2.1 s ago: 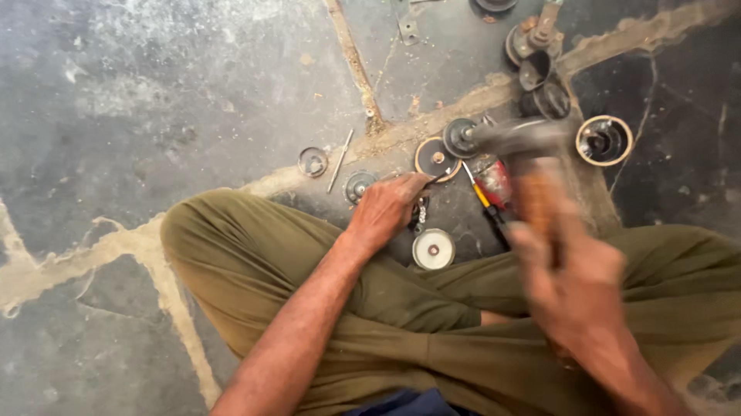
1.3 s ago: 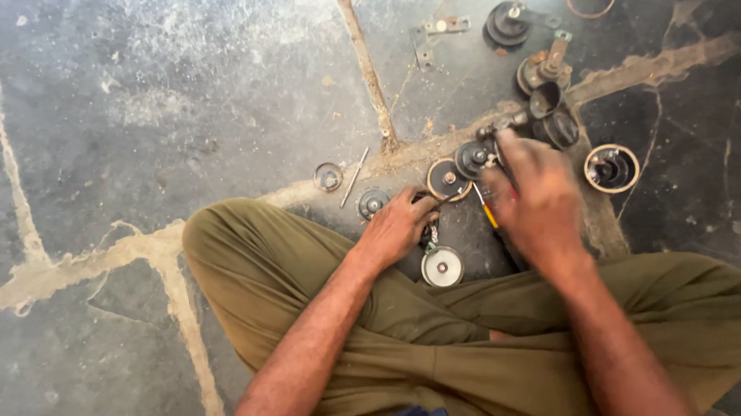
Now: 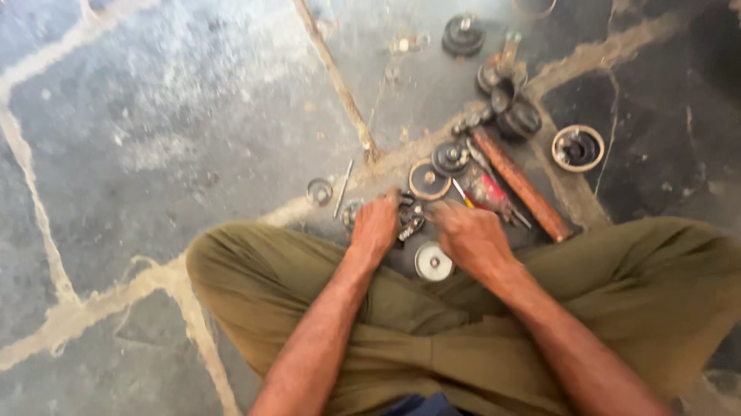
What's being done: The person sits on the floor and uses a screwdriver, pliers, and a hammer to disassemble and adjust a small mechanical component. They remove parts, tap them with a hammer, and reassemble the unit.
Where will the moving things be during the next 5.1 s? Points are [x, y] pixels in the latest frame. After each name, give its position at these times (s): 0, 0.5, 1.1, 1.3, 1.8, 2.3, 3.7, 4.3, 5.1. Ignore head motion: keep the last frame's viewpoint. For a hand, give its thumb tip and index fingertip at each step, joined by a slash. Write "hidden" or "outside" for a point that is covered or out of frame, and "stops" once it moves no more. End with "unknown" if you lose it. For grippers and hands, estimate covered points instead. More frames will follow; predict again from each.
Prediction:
ball-peen hammer with wooden handle: [513, 177] [513, 177] [513, 177] [513, 177] [513, 177] [513, 177] [501, 169] [501, 149] [509, 251]
thin steel chisel: [426, 210] [441, 226] [434, 219] [436, 216] [440, 206] [395, 195] [426, 203] [428, 204] [434, 216]
round black horn body with terminals: [408, 216] [414, 221] [419, 220] [418, 222] [415, 219] [410, 221] [423, 221] [421, 226] [422, 231]
left hand: [394, 209]/[395, 202] [413, 201]/[394, 201] [401, 211]/[400, 203] [398, 212]/[396, 207] [418, 212]/[411, 195] [410, 210]/[404, 203] [426, 215]/[419, 208] [426, 217]/[421, 210] [418, 230]/[427, 213]
right hand: [445, 225]/[448, 224] [467, 237]/[470, 233] [451, 245]/[446, 237] [462, 246]/[455, 231] [469, 221]/[457, 207] [441, 209]/[449, 186] [481, 184]/[497, 165] [501, 160]/[522, 137] [491, 277]/[512, 226]

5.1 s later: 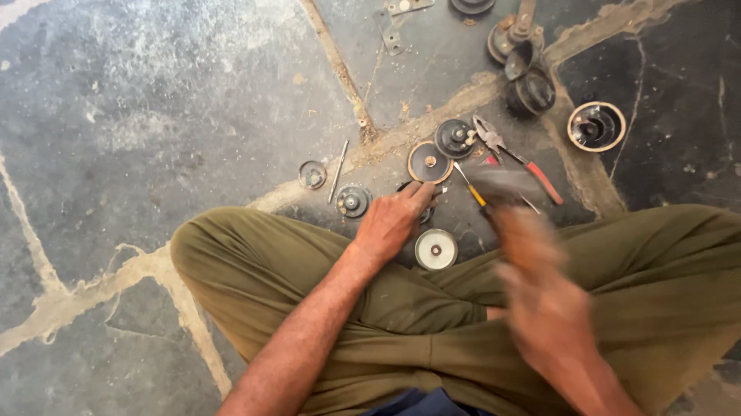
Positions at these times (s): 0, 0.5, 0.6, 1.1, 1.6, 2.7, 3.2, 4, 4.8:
ball-peen hammer with wooden handle: [523, 237] [576, 217] [551, 218] [511, 219] [508, 216] [488, 214] [476, 179] [459, 154] [478, 143]
thin steel chisel: [439, 192] [407, 176] [403, 171] [390, 163] [385, 164] [392, 156] [404, 165] [397, 155] [391, 156]
round black horn body with terminals: [425, 208] [410, 201] [411, 202] [408, 194] [405, 197] [408, 193] [410, 195] [410, 187] [411, 196]
left hand: [421, 207]/[430, 188] [410, 192]/[405, 181] [400, 188]/[397, 175] [394, 178]/[386, 166] [404, 175]/[387, 175] [403, 171]/[390, 164] [406, 177]/[400, 166] [407, 174]/[397, 166] [397, 172]/[393, 162]
right hand: [503, 267]/[530, 211] [563, 263]/[593, 209] [545, 261]/[569, 208] [508, 259]/[527, 204] [506, 259]/[517, 211] [491, 256]/[502, 210] [482, 225]/[496, 162] [481, 206]/[486, 142] [489, 190]/[497, 132]

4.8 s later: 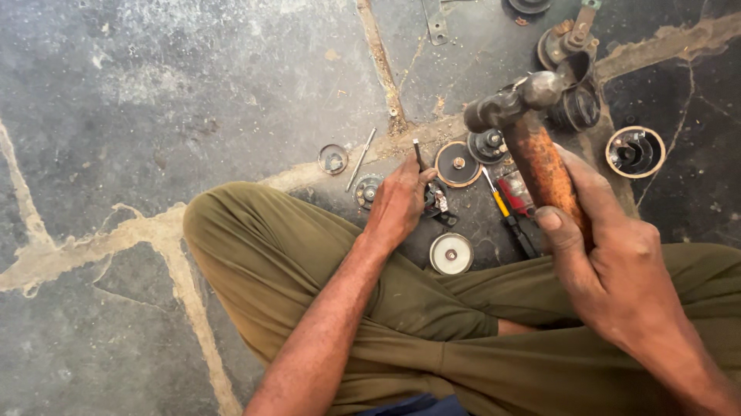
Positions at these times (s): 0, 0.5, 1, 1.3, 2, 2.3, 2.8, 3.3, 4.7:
ball-peen hammer with wooden handle: [538, 159] [526, 167] [518, 177] [512, 184] [540, 152] [601, 137] [573, 161] [497, 176] [556, 154]
thin steel chisel: [419, 155] [417, 152] [418, 152] [423, 155] [437, 159] [442, 157] [444, 161] [442, 159] hidden
left hand: [424, 173]/[420, 161] [422, 173]/[416, 156] [421, 175]/[415, 152] [424, 175]/[421, 156] [433, 178]/[432, 159] [435, 179]/[434, 162] [441, 182]/[436, 164] [441, 182]/[435, 164] [452, 218]/[435, 161]
right hand: [547, 211]/[563, 152] [535, 213]/[548, 155] [527, 222]/[540, 166] [521, 225]/[533, 168] [524, 201]/[548, 122] [556, 195]/[582, 116] [534, 204]/[547, 127] [516, 205]/[530, 134] [464, 211]/[466, 168]

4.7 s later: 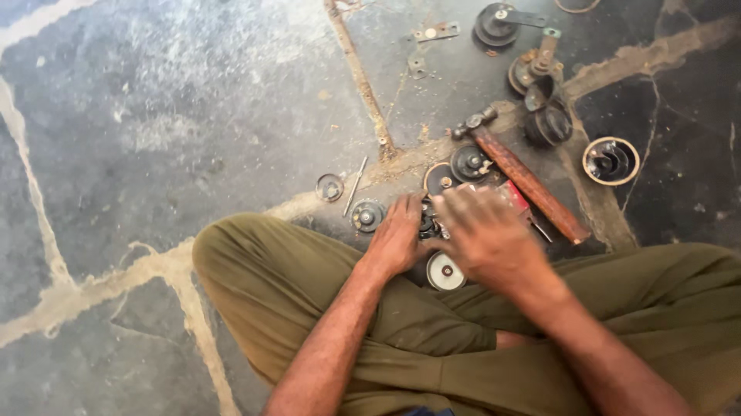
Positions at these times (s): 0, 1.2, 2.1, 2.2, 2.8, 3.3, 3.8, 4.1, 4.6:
thin steel chisel: hidden [465, 216] [449, 220] [449, 221] [446, 224] [409, 231] [478, 218] [479, 230] [473, 232]
round black horn body with terminals: [428, 217] [435, 214] [435, 216] [436, 218] [420, 217] [409, 206] [408, 208] [431, 218] [433, 223]
left hand: [441, 242]/[421, 190] [443, 243]/[432, 186] [437, 241]/[439, 182] [437, 243]/[440, 181] [400, 174]/[444, 190] [380, 172]/[417, 189] [360, 161]/[421, 177] [434, 195]/[439, 188] [428, 198]/[430, 188]
right hand: [447, 234]/[445, 194] [487, 232]/[491, 227] [461, 256]/[455, 226] [462, 258]/[460, 223] [468, 241]/[458, 248] [415, 255]/[417, 231] [486, 239]/[489, 218] [486, 242]/[490, 226] [482, 242]/[483, 230]

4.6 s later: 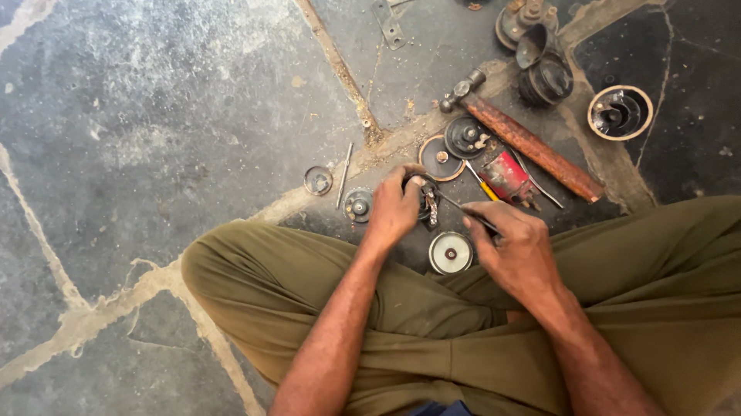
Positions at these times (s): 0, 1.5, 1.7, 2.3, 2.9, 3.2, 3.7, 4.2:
ball-peen hammer with wooden handle: [524, 141] [534, 124] [507, 155] [442, 212] [483, 217] [484, 217] [471, 216] [472, 218]
thin steel chisel: [461, 208] [405, 166] [408, 165] [420, 176] [429, 172] [412, 165] [426, 170] [428, 174]
round black horn body with terminals: [425, 201] [412, 207] [414, 207] [413, 210] [415, 205] [416, 201] [406, 196] [406, 195]
left hand: [416, 176]/[418, 165] [408, 185]/[396, 170] [403, 187]/[397, 167] [417, 191]/[412, 176] [409, 192]/[412, 177] [415, 186]/[405, 175] [415, 189]/[413, 175] [416, 191]/[412, 182]
right hand: [471, 218]/[471, 204] [531, 146]/[532, 144] [508, 189]/[509, 172] [470, 243]/[471, 181] [492, 251]/[507, 190] [498, 255]/[510, 197] [487, 255]/[499, 199] [479, 254]/[489, 195]

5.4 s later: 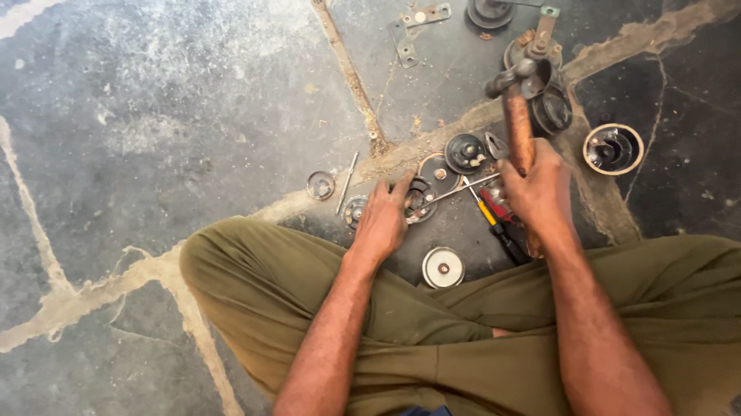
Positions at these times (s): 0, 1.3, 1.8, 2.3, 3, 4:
ball-peen hammer with wooden handle: [520, 133] [540, 153] [534, 155] [539, 169] [532, 163] [514, 169]
thin steel chisel: [456, 191] [402, 192] [405, 186] [410, 184] [399, 179] [410, 168]
left hand: [405, 207]/[413, 170] [419, 193]/[417, 185] [423, 192]/[413, 188] [424, 191]/[408, 184] [414, 188]/[401, 183] [417, 186]/[402, 175]
right hand: [503, 164]/[521, 160] [497, 168]/[532, 176] [494, 171]/[526, 177] [494, 197]/[518, 186] [492, 192]/[513, 193] [482, 200]/[503, 197]

